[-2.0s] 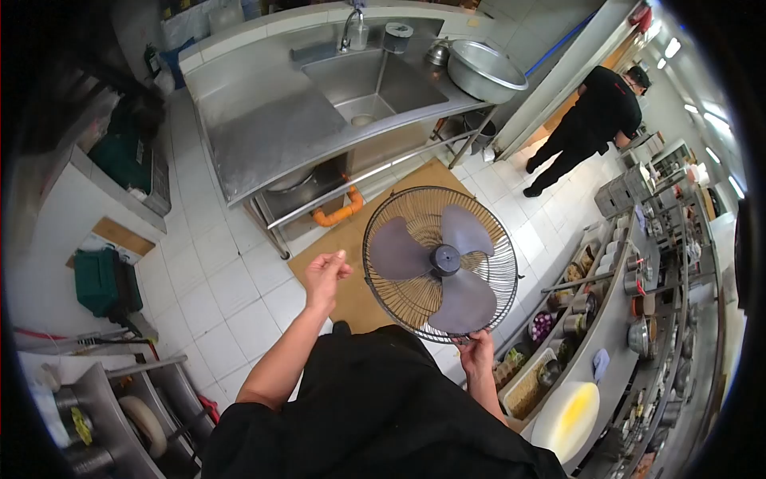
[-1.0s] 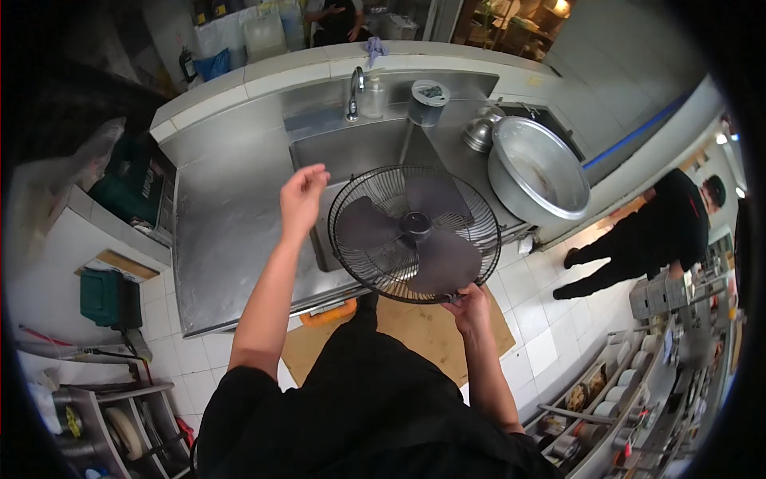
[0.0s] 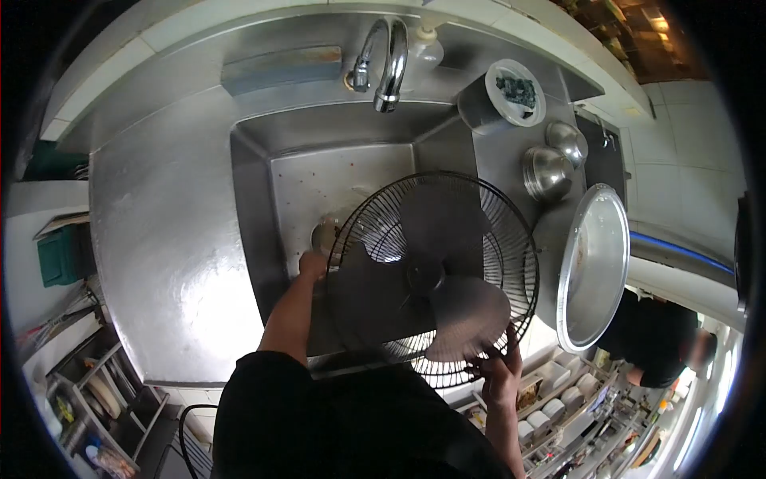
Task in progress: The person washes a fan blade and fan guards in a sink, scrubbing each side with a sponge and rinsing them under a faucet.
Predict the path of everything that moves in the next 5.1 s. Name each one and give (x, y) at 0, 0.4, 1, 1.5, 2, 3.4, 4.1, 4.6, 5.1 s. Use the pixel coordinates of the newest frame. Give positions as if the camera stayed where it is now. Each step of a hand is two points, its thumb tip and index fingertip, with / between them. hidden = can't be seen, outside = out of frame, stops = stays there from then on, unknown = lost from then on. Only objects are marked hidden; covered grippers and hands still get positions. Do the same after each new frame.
black wire fan guard: (431, 279) (379, 230) (359, 214) stops
purple three-wing fan blade: (425, 275) (394, 234) (377, 226) (377, 226) (363, 216) (373, 222) (401, 261) (376, 294) (241, 321)
round metal sink strainer: (329, 237) (314, 285) stops
dark green scouring sponge: (516, 91) (516, 91) (516, 91) (516, 91) (513, 85) (499, 94) (402, 209) (380, 175) (351, 168)
left hand: (320, 264)/(319, 268) (298, 238)/(288, 226) (345, 144)/(329, 104) (350, 145)/(359, 147) (358, 200)/(348, 205) (365, 191)/(357, 198) (397, 226)/(393, 219) (369, 250)/(357, 232) (224, 275)/(222, 267)
right hand: (488, 360)/(506, 319) (438, 269)/(450, 242) (401, 233)/(403, 227) (342, 154)/(343, 157) (497, 94)/(487, 88) (502, 107)/(494, 95) (418, 221)/(411, 188) (342, 206)/(341, 169) (346, 134)/(339, 128)

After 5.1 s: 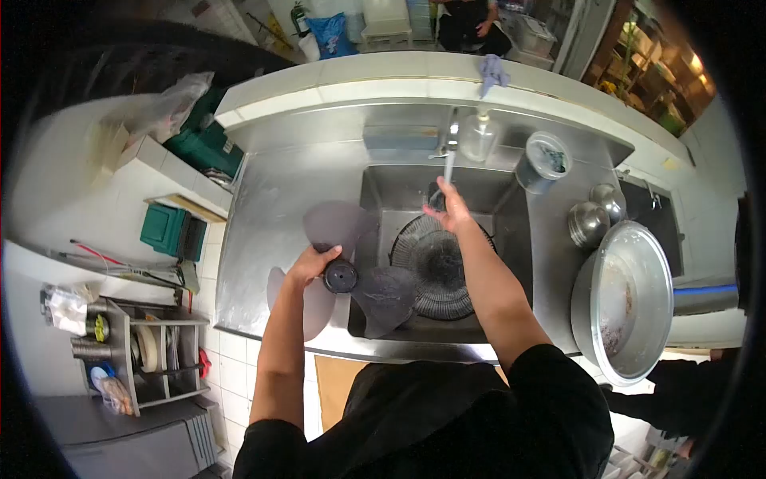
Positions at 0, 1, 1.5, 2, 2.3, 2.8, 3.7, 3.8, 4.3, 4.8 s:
purple three-wing fan blade: (340, 275) (302, 272) (307, 272) (311, 272) (314, 271) (308, 274) (299, 275) (298, 276) (300, 276) (305, 277)
dark green scouring sponge: (438, 199) (296, 244) (321, 235) (320, 235) (320, 235) (320, 235) (314, 239) (305, 225) (307, 222) (340, 247)
translucent plastic soap tub: (545, 162) (545, 162) (545, 162) (545, 162) (543, 159) (499, 210) (345, 167) stops
left hand: (341, 242)/(338, 244) (330, 273)/(297, 254) stops
right hand: (436, 176)/(434, 177) (312, 247)/(297, 235) (334, 232)/(330, 213) (459, 138)/(448, 146) (545, 158)/(534, 171) (512, 216)/(508, 221) (314, 254)/(300, 236) (312, 243)/(296, 227) (314, 249)/(302, 244) (339, 254)/(328, 243)

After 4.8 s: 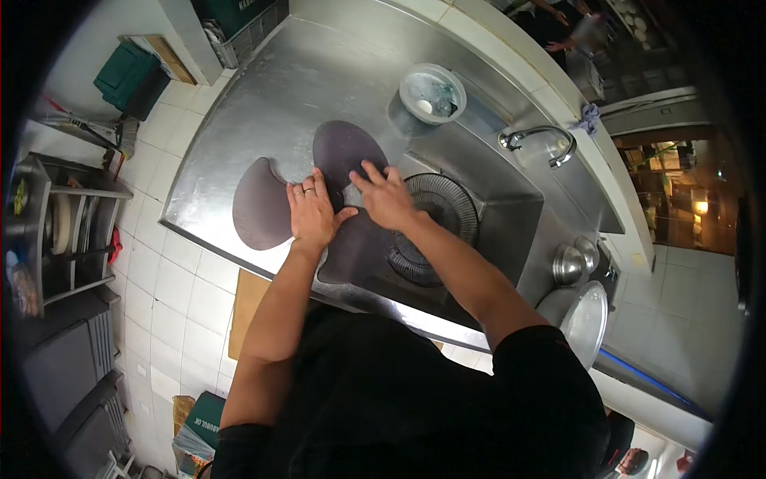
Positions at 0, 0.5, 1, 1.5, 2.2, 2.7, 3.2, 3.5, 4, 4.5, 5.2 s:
dark green scouring sponge: (375, 178) (392, 155) (358, 164) (324, 160) (328, 130) (360, 156) (368, 144) (387, 152) (367, 175) (394, 142) (384, 172)
right hand: (371, 186)/(360, 167) (376, 180)/(364, 161) (356, 178)/(340, 161) (346, 171)/(324, 162) (326, 158)/(309, 145) (360, 160)/(350, 141) (359, 157)/(353, 137) (365, 176)/(357, 153) (367, 182)/(362, 161) (379, 162)/(383, 138) (377, 178)/(389, 155)

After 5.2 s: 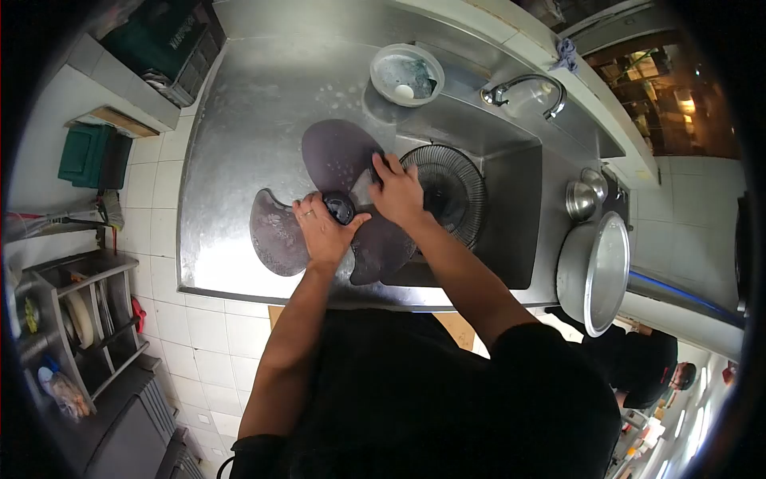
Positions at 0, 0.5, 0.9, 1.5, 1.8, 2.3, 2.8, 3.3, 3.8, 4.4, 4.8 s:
purple three-wing fan blade: (337, 208) (336, 215) (344, 178) (309, 229) stops
dark green scouring sponge: (382, 168) (396, 76) (462, 102) (360, 194) (328, 189) (320, 198) (348, 206) (330, 167) (303, 148) (380, 176) (365, 203)
left hand: (368, 215)/(318, 189) (337, 231)/(342, 181) (347, 203)/(344, 164) (320, 232)/(293, 236) (331, 231)/(284, 205) (326, 230)/(288, 210) (327, 228)/(289, 208) stops
right hand: (377, 176)/(381, 149) (390, 77)/(399, 71) (481, 96)/(461, 74) (359, 212)/(348, 184) (333, 209)/(311, 186) (329, 214)/(307, 196) (355, 227)/(330, 212) (327, 187)/(308, 169) (317, 166)/(298, 154) (363, 204)/(351, 181) (370, 218)/(352, 195)

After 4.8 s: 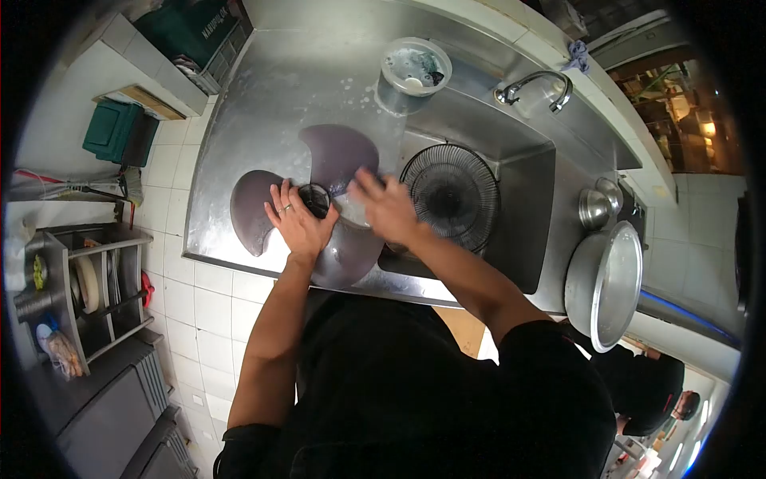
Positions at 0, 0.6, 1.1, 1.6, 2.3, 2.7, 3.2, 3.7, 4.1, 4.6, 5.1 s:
dark green scouring sponge: (369, 186) (326, 167) (320, 166) (353, 123) (353, 124) (347, 124) (336, 129) (378, 185) (363, 186) (378, 151) (401, 88)
left hand: (332, 203)/(294, 183) (332, 199)/(291, 181) (344, 201)/(305, 179) (342, 203)/(307, 181) (342, 199)/(307, 178) (342, 200)/(306, 179) (343, 199)/(307, 177) (345, 200)/(308, 179) (338, 198)/(308, 179) (333, 200)/(307, 179) (322, 224)/(330, 170)
right hand: (373, 201)/(357, 177) (344, 182)/(321, 172) (338, 186)/(317, 178) (350, 152)/(332, 136) (346, 146)/(335, 132) (349, 134)/(334, 129) (348, 143)/(331, 131) (382, 199)/(369, 177) (366, 206)/(348, 190) (367, 171)/(357, 152) (408, 99)/(400, 88)

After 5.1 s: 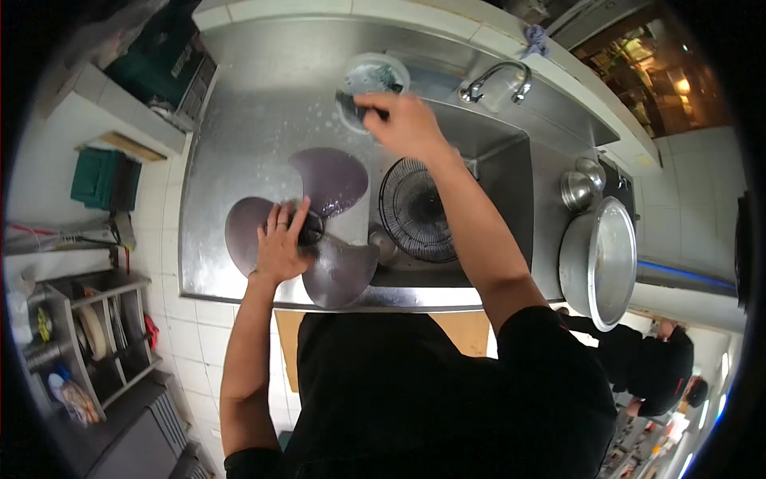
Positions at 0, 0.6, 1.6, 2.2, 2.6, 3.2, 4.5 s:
purple three-wing fan blade: (306, 228) (276, 211) (298, 230) stops
dark green scouring sponge: (359, 108) (358, 85) (319, 167) (315, 190) (338, 194) (341, 219) (338, 151)
left hand: (306, 250)/(305, 197) (287, 228)/(270, 189) (313, 241)/(278, 209) (315, 244)/(282, 210) (316, 242)/(282, 209) (317, 234)/(278, 209) (315, 234)/(275, 209)
right hand: (367, 118)/(359, 108) (357, 109)/(359, 95) (325, 192)/(310, 179) (331, 201)/(311, 189) (342, 208)/(329, 188) (346, 237)/(330, 222) (329, 171)/(319, 157)

